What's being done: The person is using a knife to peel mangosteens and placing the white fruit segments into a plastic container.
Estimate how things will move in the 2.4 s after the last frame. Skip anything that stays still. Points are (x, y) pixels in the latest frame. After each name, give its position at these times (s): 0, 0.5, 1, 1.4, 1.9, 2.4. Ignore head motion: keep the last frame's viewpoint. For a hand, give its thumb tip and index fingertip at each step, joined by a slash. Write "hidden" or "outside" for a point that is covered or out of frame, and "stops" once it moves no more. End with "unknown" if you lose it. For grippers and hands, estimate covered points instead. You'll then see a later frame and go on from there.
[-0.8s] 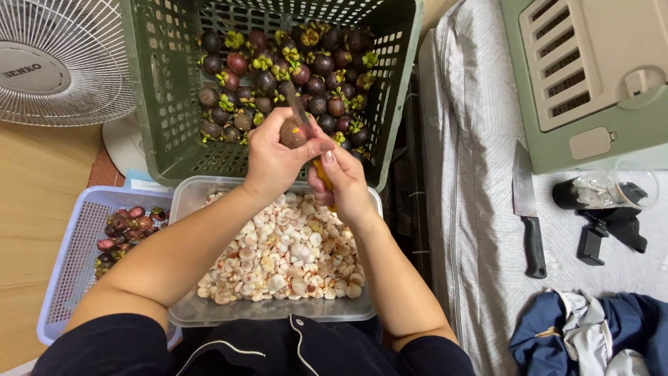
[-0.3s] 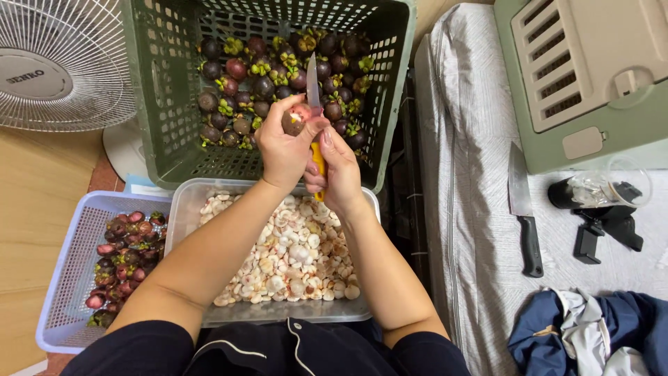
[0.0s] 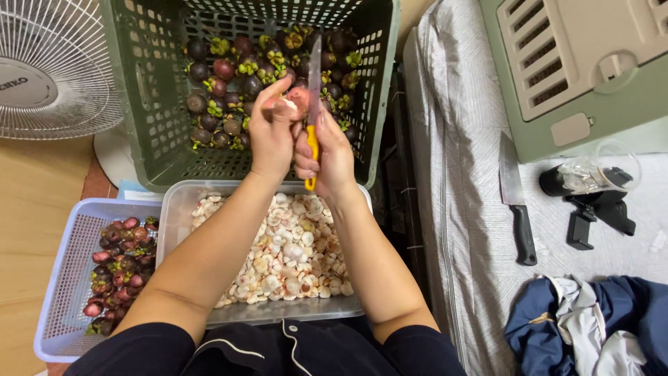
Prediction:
yellow-handled knife: (313, 113) (310, 105) (299, 186) (297, 228) (291, 256) hidden
mangosteen: (290, 106) (283, 101) (259, 137) (266, 199) (253, 223) (158, 230)
left hand: (283, 102)/(285, 80) (233, 79)/(287, 73) (274, 160)/(274, 137) (293, 218)/(276, 189) (280, 256)/(265, 211) (200, 236)/(170, 213)
right hand: (323, 114)/(307, 92) (317, 114)/(306, 96) (324, 213)/(310, 187) (310, 253)/(298, 230) (306, 279)/(291, 257) (328, 262)/(322, 238)

